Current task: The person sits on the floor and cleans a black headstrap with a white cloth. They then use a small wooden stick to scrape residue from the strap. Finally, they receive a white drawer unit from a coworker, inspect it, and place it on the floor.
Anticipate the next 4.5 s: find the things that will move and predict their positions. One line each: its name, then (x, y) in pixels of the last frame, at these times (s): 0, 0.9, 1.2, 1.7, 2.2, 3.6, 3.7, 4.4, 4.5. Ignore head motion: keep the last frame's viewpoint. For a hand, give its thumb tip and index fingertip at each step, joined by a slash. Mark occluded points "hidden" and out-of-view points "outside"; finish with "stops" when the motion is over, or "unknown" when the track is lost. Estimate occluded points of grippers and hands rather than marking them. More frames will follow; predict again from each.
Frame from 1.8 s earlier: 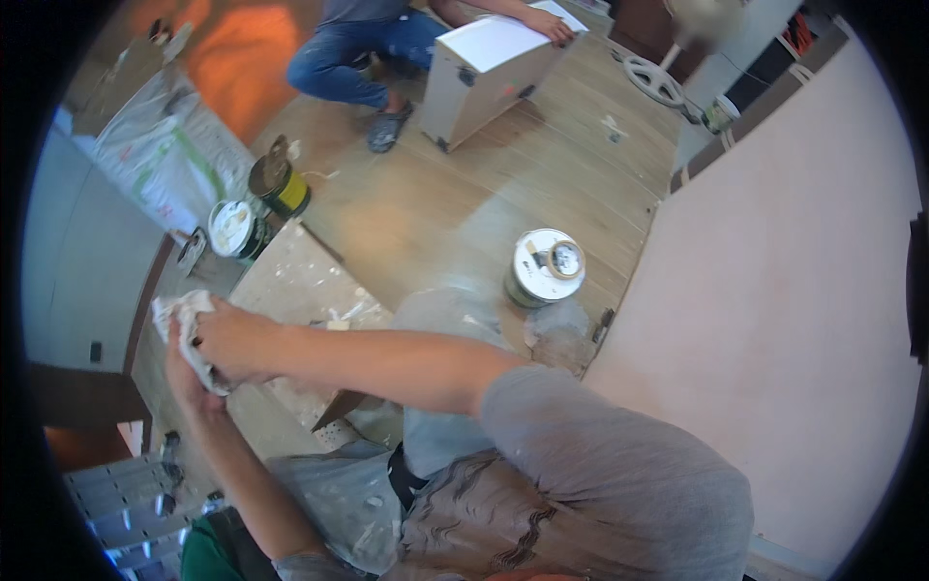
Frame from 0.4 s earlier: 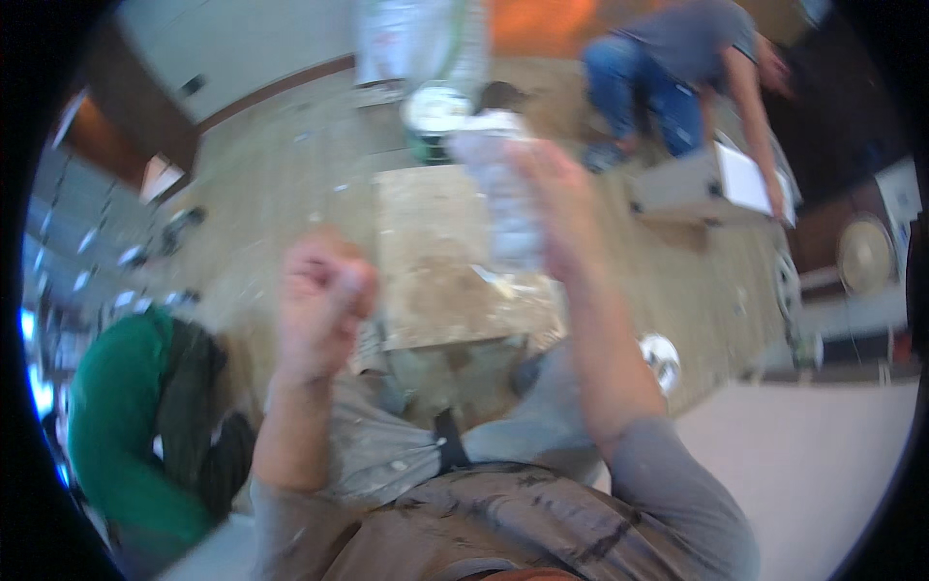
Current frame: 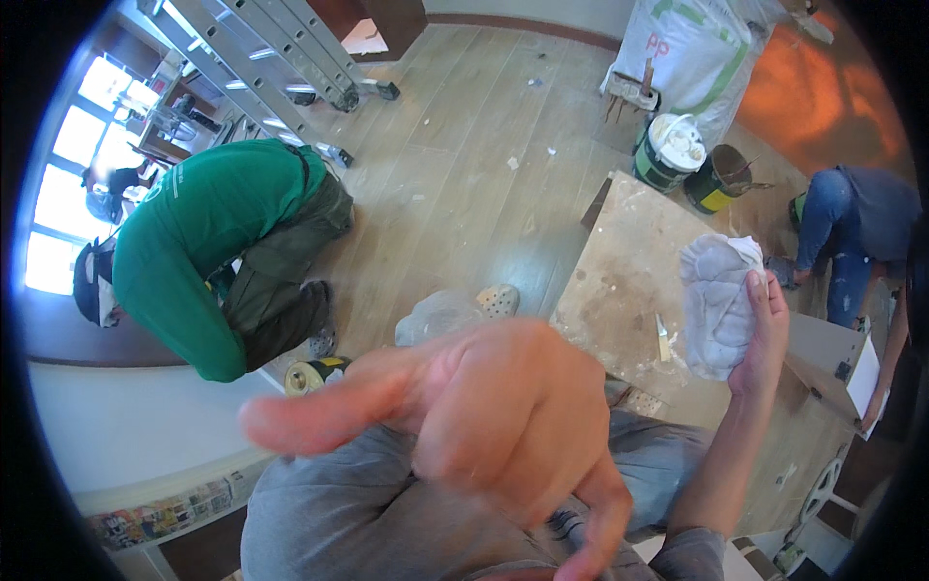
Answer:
white cloth: (717, 305) (709, 289) (714, 276) (656, 275) (697, 277) (710, 296) (726, 284) (654, 348) (637, 380)
left hand: (259, 414)/(424, 437) (511, 114)/(562, 170) (559, 138)/(592, 197) (642, 234)/(677, 252) (673, 273)/(693, 235) (712, 290)/(722, 274) (708, 288)/(714, 285) (525, 476)/(540, 444) (515, 478)/(526, 447)
right hand: (752, 275)/(745, 269) (741, 264)/(737, 257) (716, 280)/(730, 257) (656, 348)/(687, 306) (684, 295)/(713, 238) (726, 221)/(707, 235) (778, 228)/(746, 222) (681, 307)/(678, 258) (644, 358)/(652, 281)

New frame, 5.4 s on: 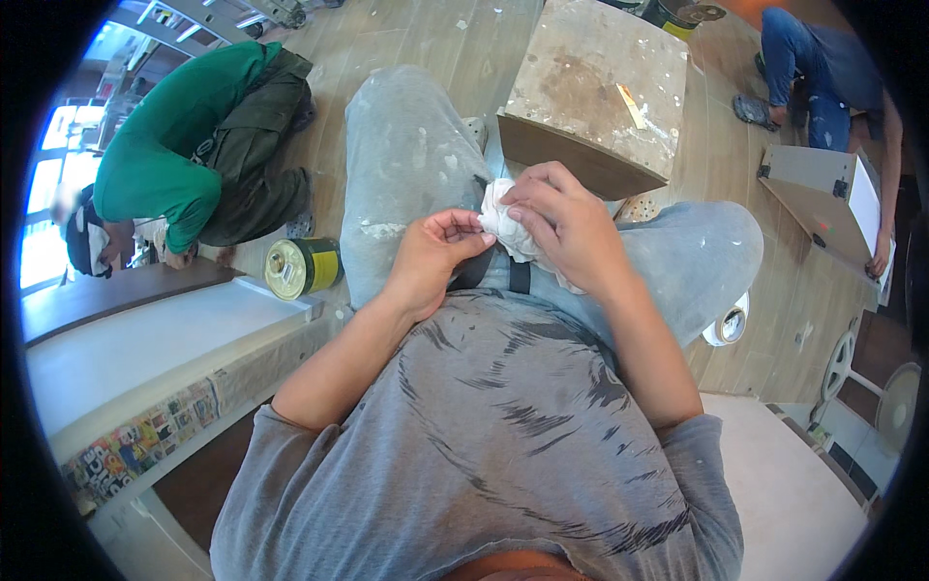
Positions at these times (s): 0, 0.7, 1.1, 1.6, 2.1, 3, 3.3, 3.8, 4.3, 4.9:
white cloth: (508, 221) (504, 214) (498, 213) (491, 214) (485, 224) (543, 232) (532, 212) (461, 167) (435, 217) (433, 209)
black strap: (479, 253) (476, 252) (472, 253) (470, 252) (466, 258) (463, 228) (445, 227) (438, 220) (448, 239) (445, 230)
left hand: (487, 239)/(486, 221) (481, 224)/(484, 216) (483, 229)/(486, 224) (480, 233)/(484, 230) (479, 230)/(486, 229) (468, 226)/(457, 198) (446, 207)/(440, 188) (427, 157)/(417, 149) (443, 148)/(426, 153) (440, 144)/(424, 150)
right hand: (517, 217)/(511, 201) (503, 237)/(494, 196) (513, 236)/(501, 213) (511, 238)/(499, 221) (506, 247)/(495, 232) (546, 204)/(550, 168) (539, 187)/(544, 161) (460, 195)/(468, 153) (453, 237)/(441, 214) (454, 218)/(445, 207)

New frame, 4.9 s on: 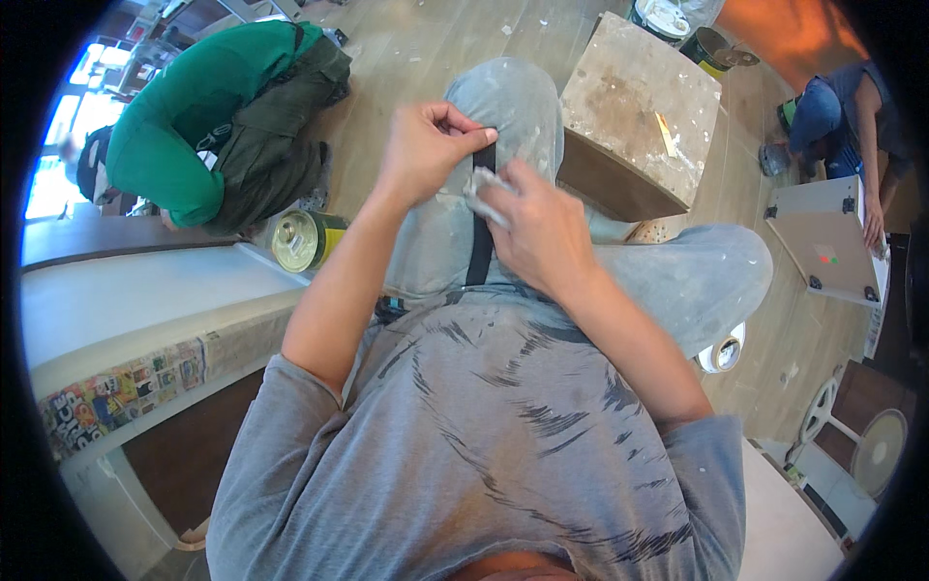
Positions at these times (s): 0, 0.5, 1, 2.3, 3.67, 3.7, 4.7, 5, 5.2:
white cloth: (486, 195) (480, 163) (480, 205) (613, 108) stops
small wooden scraper stick: (665, 134) (665, 134) (665, 134) hidden (514, 185) (512, 186) (500, 184) stops
left hand: (491, 136)/(472, 139) (487, 125)/(474, 127) (487, 134)/(470, 135) (479, 148)/(464, 126) (486, 212)/(487, 154) (486, 211)/(488, 154) stops
right hand: (496, 209)/(489, 196) (491, 190)/(486, 179) (487, 208)/(479, 192) (649, 91)/(658, 85) (512, 190)/(513, 180) (511, 192)/(511, 182) (501, 191)/(504, 181) stops

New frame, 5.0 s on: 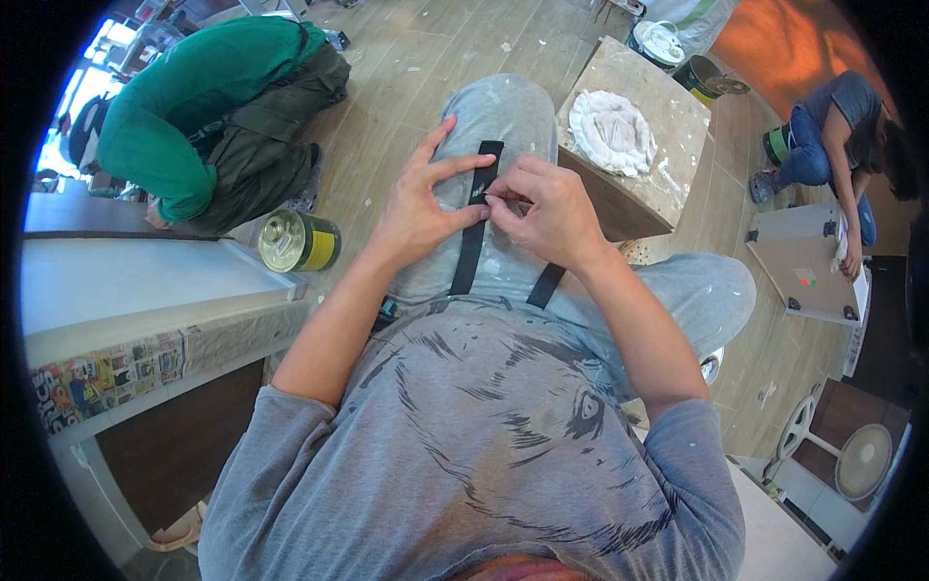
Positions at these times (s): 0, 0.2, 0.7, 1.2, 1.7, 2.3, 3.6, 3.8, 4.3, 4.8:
small wooden scraper stick: (499, 198) (501, 192) (501, 192) (500, 195) (499, 198) (506, 189) (524, 175) (516, 171) (509, 167) (507, 163)
right hand: (498, 201)/(502, 193) (499, 200)/(503, 192) (495, 201)/(501, 193) (495, 203)/(500, 195) (494, 201)/(500, 195) (512, 192)/(510, 185) (496, 193)/(496, 186) (495, 193)/(495, 185) (491, 189)/(491, 176) (485, 190)/(492, 175)

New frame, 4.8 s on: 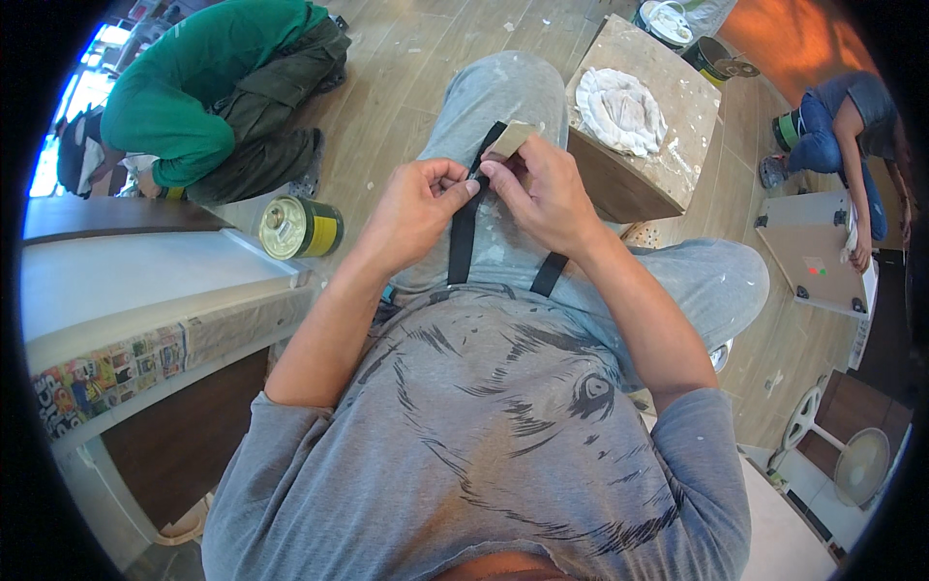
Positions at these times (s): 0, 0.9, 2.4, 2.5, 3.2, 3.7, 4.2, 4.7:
small wooden scraper stick: (511, 139) (501, 134) (486, 137) stops

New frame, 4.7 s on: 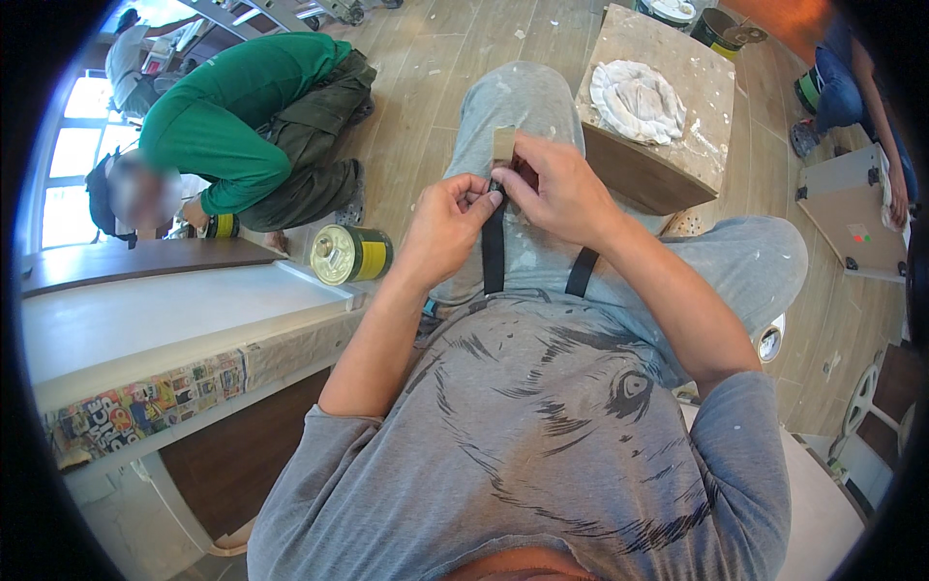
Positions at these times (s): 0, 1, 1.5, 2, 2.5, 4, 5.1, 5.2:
small wooden scraper stick: (504, 145) (506, 140) (506, 143) (504, 145) (507, 144) (508, 142) (646, 111) (646, 108)
right hand: (501, 175)/(515, 165) (502, 176)/(517, 165) (501, 177)/(518, 166) (502, 177)/(518, 168) (505, 173)/(508, 159) (503, 173)/(518, 161) (632, 118)/(649, 108) (630, 115)/(647, 108)

